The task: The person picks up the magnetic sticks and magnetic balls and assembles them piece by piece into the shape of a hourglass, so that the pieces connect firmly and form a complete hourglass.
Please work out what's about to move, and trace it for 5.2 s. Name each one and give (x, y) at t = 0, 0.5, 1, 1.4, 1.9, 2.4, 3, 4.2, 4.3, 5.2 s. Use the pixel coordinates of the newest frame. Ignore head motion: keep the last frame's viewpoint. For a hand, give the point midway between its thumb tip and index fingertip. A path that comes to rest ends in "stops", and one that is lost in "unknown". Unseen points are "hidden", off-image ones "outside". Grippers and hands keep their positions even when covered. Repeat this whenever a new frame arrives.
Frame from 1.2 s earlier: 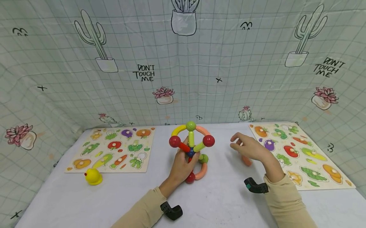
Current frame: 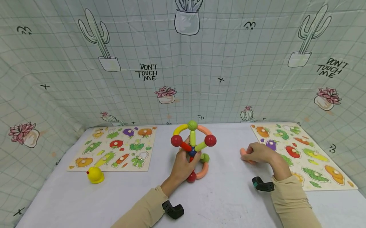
peach curved magnetic stick: (245, 156) (232, 153) (230, 149) (230, 147) (224, 152) (215, 153) (203, 154) (189, 149) (189, 149) (192, 148)
right hand: (244, 157) (233, 155) (231, 152) (232, 150) (226, 156) (218, 157) (207, 157) (192, 151) stops

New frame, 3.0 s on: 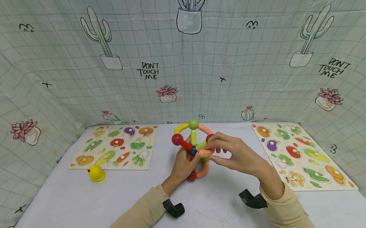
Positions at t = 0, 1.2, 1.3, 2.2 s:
peach curved magnetic stick: (205, 153) (191, 147) stops
right hand: (208, 156) (193, 150) stops

